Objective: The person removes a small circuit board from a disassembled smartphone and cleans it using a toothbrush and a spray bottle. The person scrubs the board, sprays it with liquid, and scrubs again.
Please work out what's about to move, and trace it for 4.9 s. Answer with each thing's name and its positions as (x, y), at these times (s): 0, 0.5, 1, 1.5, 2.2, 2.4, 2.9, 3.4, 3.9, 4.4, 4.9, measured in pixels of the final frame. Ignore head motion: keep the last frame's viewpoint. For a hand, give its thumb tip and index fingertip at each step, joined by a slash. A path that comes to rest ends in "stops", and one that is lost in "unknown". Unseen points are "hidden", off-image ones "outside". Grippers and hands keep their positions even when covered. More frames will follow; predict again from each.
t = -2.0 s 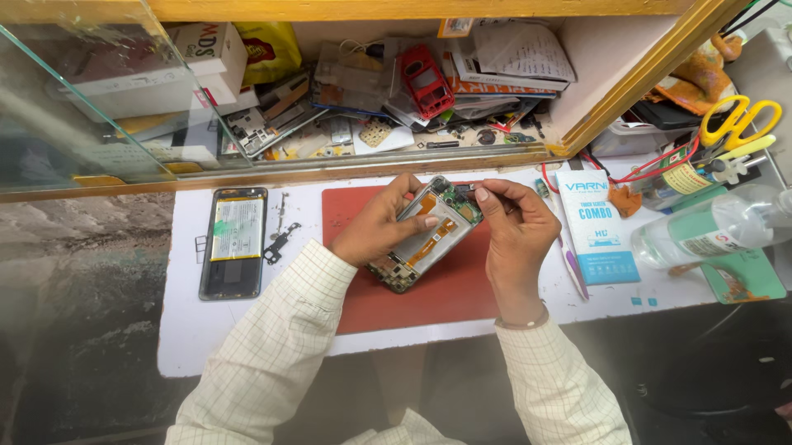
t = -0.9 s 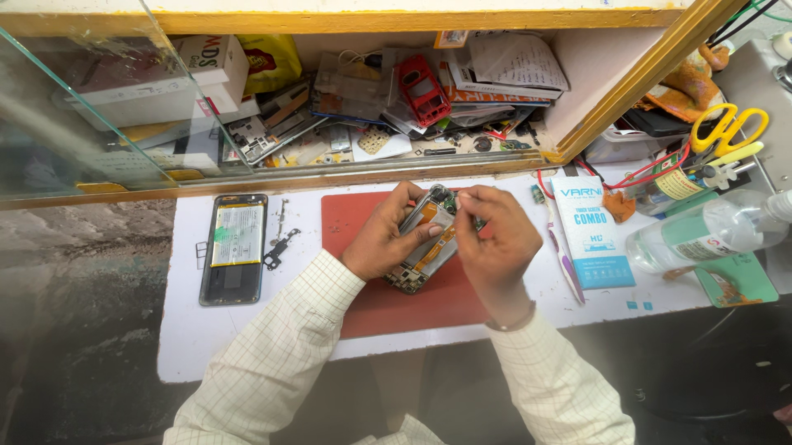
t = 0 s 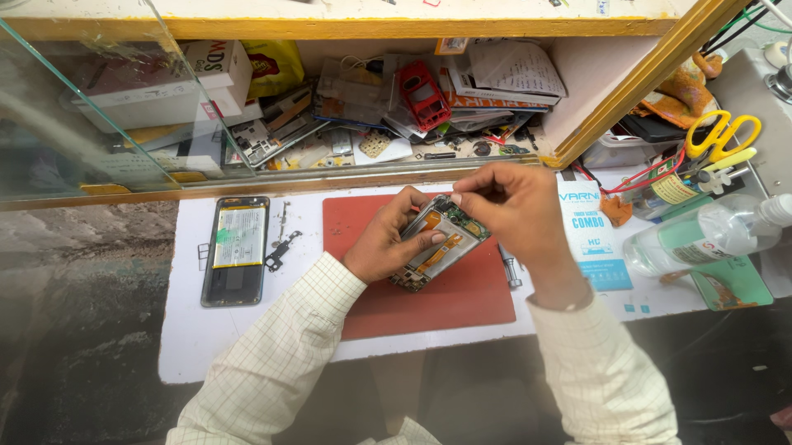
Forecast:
left hand: (442, 236)/(434, 216) (442, 237)/(438, 212) (442, 235)/(438, 211) (440, 235)/(436, 210) (441, 232)/(435, 210) (440, 232)/(435, 209) (439, 231)/(434, 207) (439, 231)/(434, 208) (438, 230)/(432, 206) (441, 236)/(435, 210) (439, 232)/(421, 194)
right hand: (460, 199)/(457, 189) (461, 192)/(457, 183) (460, 192)/(456, 184) (462, 186)/(455, 178) (456, 190)/(452, 181) stops

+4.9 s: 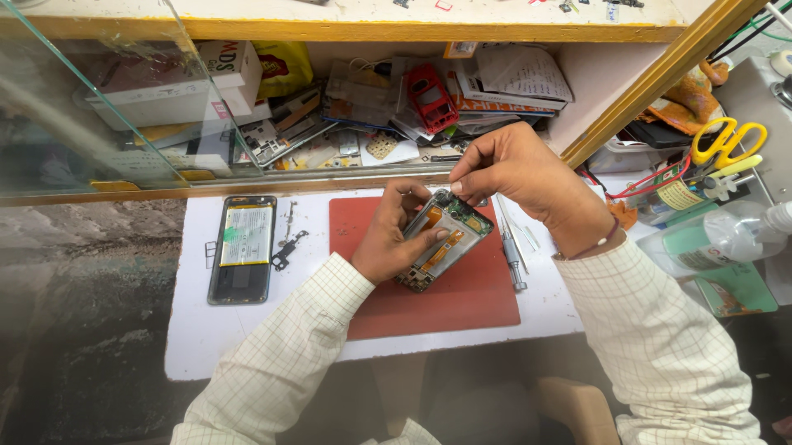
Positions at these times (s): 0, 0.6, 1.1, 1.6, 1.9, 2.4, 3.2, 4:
small green circuit board: (467, 214) (456, 209) (447, 206) (441, 206) (453, 210) (448, 206) (458, 211) (452, 213)
left hand: (444, 233)/(426, 195) (442, 226)/(434, 176) (441, 224)/(431, 182) (442, 227)/(433, 183) (441, 227)/(426, 186) (440, 225)/(422, 188) (442, 227)/(419, 199) (437, 223)/(420, 202)
right hand: (460, 187)/(455, 179) (469, 188)/(467, 181) (460, 197)/(461, 186) (453, 194)/(452, 186) (446, 191)/(444, 182) (449, 184)/(449, 178) (451, 186)/(444, 177) (443, 186)/(436, 177)

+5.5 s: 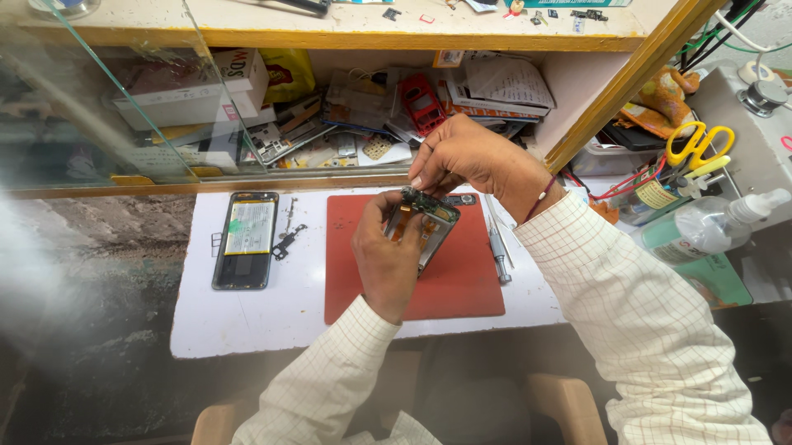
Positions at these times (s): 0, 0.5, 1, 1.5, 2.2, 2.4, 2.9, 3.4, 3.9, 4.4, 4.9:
small green circuit board: (432, 208) (433, 205) (432, 200) (431, 198) (422, 195) (420, 196) (421, 197) (423, 198) (433, 203) (442, 203) (422, 197)
right hand: (420, 181)/(416, 173) (418, 183)/(416, 175) (422, 184)/(423, 178) (425, 183)/(420, 174) (436, 184)/(432, 175) (435, 185)/(432, 177) (433, 184)/(428, 177) (431, 184)/(426, 177) (430, 187)/(415, 170) (420, 182)/(408, 155) (440, 185)/(429, 156)

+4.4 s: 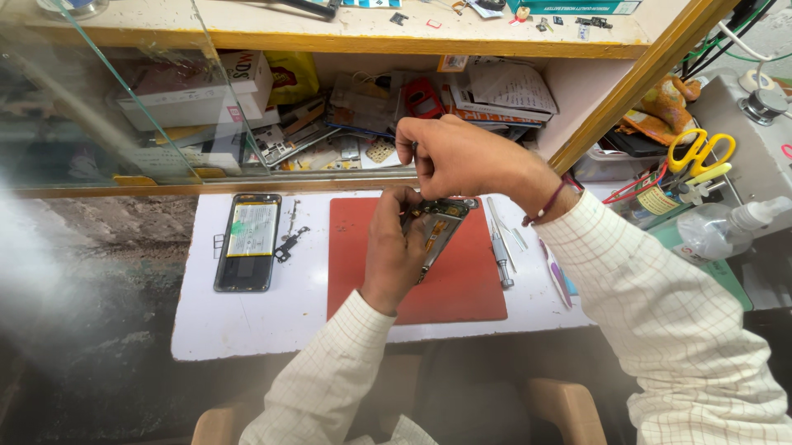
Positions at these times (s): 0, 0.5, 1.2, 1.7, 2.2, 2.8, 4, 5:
disassembled smartphone frame with orange flex cable: (432, 237) (422, 238) (427, 238) (429, 239) (425, 238) (423, 238) (415, 234) (416, 233)
small green circuit board: (445, 208) (426, 201) (437, 207) (443, 213) (435, 209) (430, 207) (424, 194) (421, 196)
left hand: (422, 218)/(414, 199) (417, 214)/(407, 200) (420, 219)/(412, 202) (418, 224)/(417, 203) (414, 221)/(416, 200) (409, 222)/(412, 199) (407, 201)/(409, 184) (407, 204)/(411, 188)
right hand: (424, 187)/(413, 159) (444, 189)/(434, 161) (437, 189)/(420, 165) (435, 192)/(418, 171) (436, 179)/(421, 157) (441, 191)/(438, 173) (470, 187)/(466, 181) (437, 186)/(447, 175)

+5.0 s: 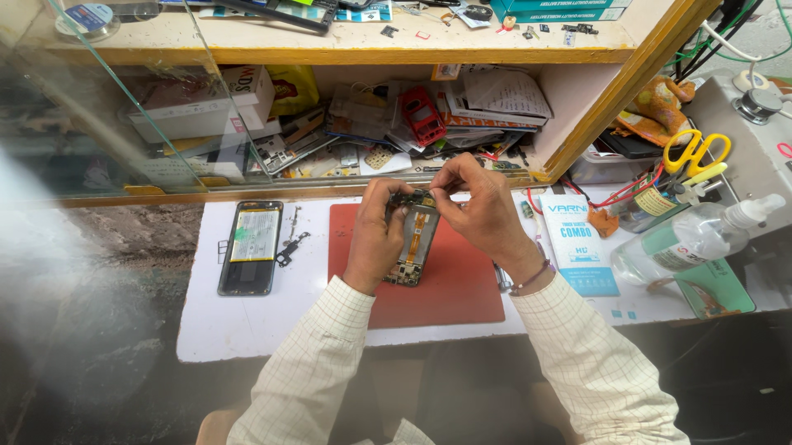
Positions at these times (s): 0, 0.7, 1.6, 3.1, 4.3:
left hand: (404, 208)/(408, 192) (405, 208)/(407, 193) (405, 209)/(408, 196) (399, 214)/(401, 203) (399, 214)/(389, 183)
right hand: (433, 190)/(442, 179) (432, 190)/(445, 185) (440, 190)/(448, 185) (425, 216)/(412, 191) (533, 266)/(534, 260)

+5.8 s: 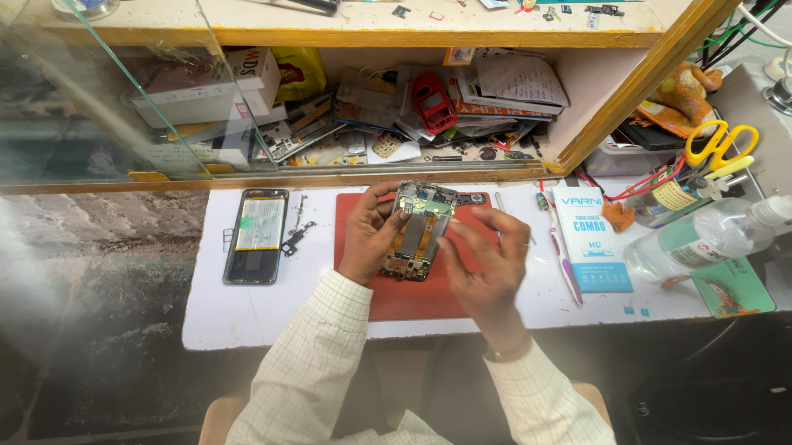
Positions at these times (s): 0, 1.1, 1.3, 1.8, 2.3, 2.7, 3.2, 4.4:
left hand: (407, 211)/(403, 184) (410, 213)/(405, 187) (409, 214)/(404, 186) (409, 213)/(408, 181) (405, 214)/(414, 198) stops
right hand: (443, 241)/(454, 224) (426, 226)/(435, 226) (433, 224)/(439, 209) (429, 226)/(433, 218) (428, 223)/(432, 219) (423, 228)/(429, 220) (424, 227)/(428, 221) (486, 228)/(496, 221)

